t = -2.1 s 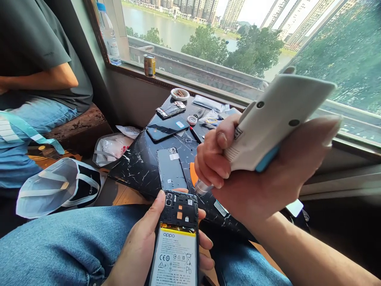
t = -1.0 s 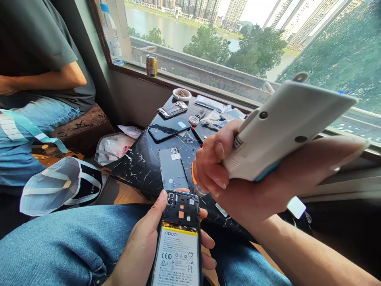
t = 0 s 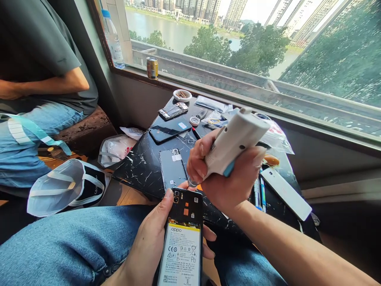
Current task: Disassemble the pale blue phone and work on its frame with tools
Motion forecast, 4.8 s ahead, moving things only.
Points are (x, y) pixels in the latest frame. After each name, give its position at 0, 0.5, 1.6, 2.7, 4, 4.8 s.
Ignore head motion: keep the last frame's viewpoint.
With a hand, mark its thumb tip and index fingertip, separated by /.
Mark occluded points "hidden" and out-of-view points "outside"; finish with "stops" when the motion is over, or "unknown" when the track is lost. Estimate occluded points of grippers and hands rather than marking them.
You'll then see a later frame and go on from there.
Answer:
opened phone with exposed battery: (182, 245) (177, 239) (178, 242) (179, 243) (177, 243) (179, 234)
left hand: (172, 192)/(198, 201) (168, 188)/(199, 205) (170, 191)/(210, 227) (169, 192)/(211, 230) (169, 189)/(199, 197) (168, 186)/(192, 191)

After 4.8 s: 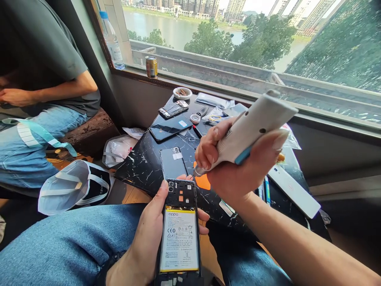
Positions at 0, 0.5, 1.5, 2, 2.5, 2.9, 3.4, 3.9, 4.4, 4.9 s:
opened phone with exposed battery: (180, 232) (178, 226) (172, 233) (183, 257) outside (189, 285) outside outside outside outside
white and blue electric rotary tool: (239, 141) (220, 139) (298, 196) (308, 221) (305, 230) stops
red-handled craft knife: hidden hidden (222, 144) (222, 144) (222, 144) (222, 144) (233, 136) (312, 172) outside outside
left hand: (169, 184)/(193, 189) (166, 180)/(197, 196) (173, 192)/(185, 195) (180, 205)/(203, 214) (188, 227)/(220, 248) (178, 218)/(218, 246) (177, 222)/(225, 257) (177, 225)/(229, 268) (181, 227)/(226, 273) (179, 225)/(228, 272)
right hand: (278, 115)/(218, 142) (209, 152)/(220, 151) (293, 209)/(306, 215) (297, 224)/(313, 232) (261, 174)/(259, 175) (232, 148)/(234, 146) (243, 149)/(240, 149) (272, 168)/(279, 174) (273, 263)/(248, 251) (253, 269)/(240, 270)

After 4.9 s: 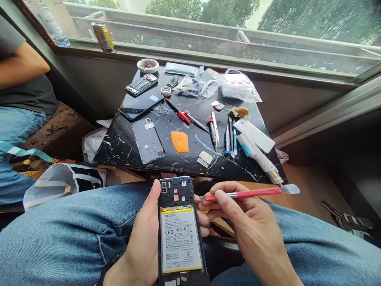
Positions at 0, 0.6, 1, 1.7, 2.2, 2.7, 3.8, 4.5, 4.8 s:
opened phone with exposed battery: (180, 232) (175, 232) (175, 232) (177, 234) (176, 233) (170, 225) hidden (125, 215) (130, 213)
red-handled craft knife: (243, 194) (225, 197) (224, 197) (230, 198) (228, 196) (241, 188) (146, 146) (154, 140) (156, 138)
left hand: (162, 183)/(202, 200) (162, 182)/(184, 174) (162, 184)/(182, 176) (161, 182)/(183, 174) (159, 182)/(182, 176) (147, 181)/(174, 174) unknown
right hand: (215, 189)/(209, 195) (202, 193)/(195, 198) (200, 194)/(195, 198) (201, 195)/(195, 199) (201, 194)/(195, 199) (221, 179)/(208, 189) (140, 155)/(151, 144) (152, 146)/(162, 140) (152, 143)/(162, 138)

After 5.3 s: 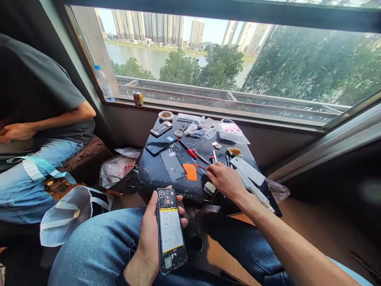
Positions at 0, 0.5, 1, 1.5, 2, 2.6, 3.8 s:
opened phone with exposed battery: (170, 229) (175, 213) (177, 212) (170, 214) (172, 215) (173, 218) (177, 218)
red-handled craft knife: (205, 169) (213, 163) (208, 171) (211, 173) stops
small pale pry pick: (210, 188) (210, 188) (210, 188) (198, 195) (193, 202) (187, 209) (191, 209)
left hand: (160, 193)/(175, 190) (166, 182)/(178, 182) (165, 181)/(179, 179) (156, 183)/(168, 177) (158, 184)/(167, 179) (160, 184)/(173, 184) (170, 185)/(163, 186)
right hand: (208, 170)/(209, 172) (212, 173)/(212, 173) (210, 188)/(212, 184) (196, 188)/(200, 199) (189, 200)/(192, 211) (183, 204)/(183, 221) (184, 203)/(185, 218)

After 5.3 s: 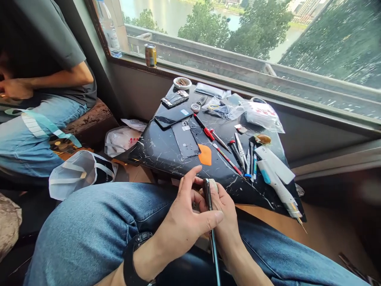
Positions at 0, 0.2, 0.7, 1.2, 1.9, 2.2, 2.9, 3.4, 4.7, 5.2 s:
opened phone with exposed battery: (212, 230) (215, 232) (201, 218) (200, 222) (203, 222) (201, 224) (196, 225) (199, 229) (191, 215) (188, 212)
small pale pry pick: (213, 187) (214, 187) (215, 187) (224, 192) (222, 192) (219, 193) (208, 194) (208, 186) (207, 222) (213, 225)
left hand: (217, 214)/(200, 169) (221, 217)/(204, 171) (199, 182)/(193, 176) (203, 181)/(193, 171) (203, 182)/(193, 175) (203, 184)/(192, 178) (202, 184)/(193, 183) (204, 185)/(195, 186) (199, 175)/(190, 177) (192, 173)/(182, 175)
right hand: (209, 182)/(200, 187) (211, 181)/(201, 185) (213, 182)/(210, 194) (221, 185)/(211, 197) (216, 187)/(215, 203) (212, 188)/(223, 208) (207, 192)/(206, 207) (210, 185)/(210, 202) (206, 220)/(214, 246) (210, 220)/(217, 248)

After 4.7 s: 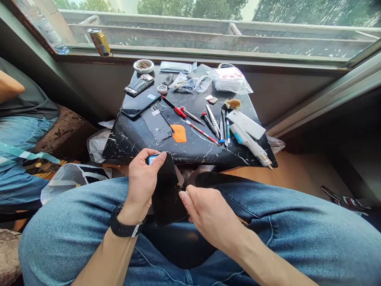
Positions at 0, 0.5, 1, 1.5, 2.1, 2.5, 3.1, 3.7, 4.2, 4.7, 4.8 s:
opened phone with exposed battery: (167, 189) (165, 188) (158, 184) (183, 251) outside outside outside outside outside outside (171, 285)
small pale pry pick: (183, 191) (189, 192) (201, 188) (229, 230) outside outside outside outside outside (199, 265) (205, 250)
left hand: (167, 152)/(161, 157) (161, 152)/(154, 157) (138, 152)/(133, 158) (168, 241)/(149, 238) outside outside outside outside outside (180, 259)/(165, 272) (177, 247)/(166, 257)
right hand: (182, 190)/(192, 208) (185, 188)/(194, 209) (194, 180)/(190, 197) (220, 224)/(223, 243) outside (210, 284)/outside outside (193, 285)/outside outside (199, 264)/(202, 284) (200, 251)/(199, 267)

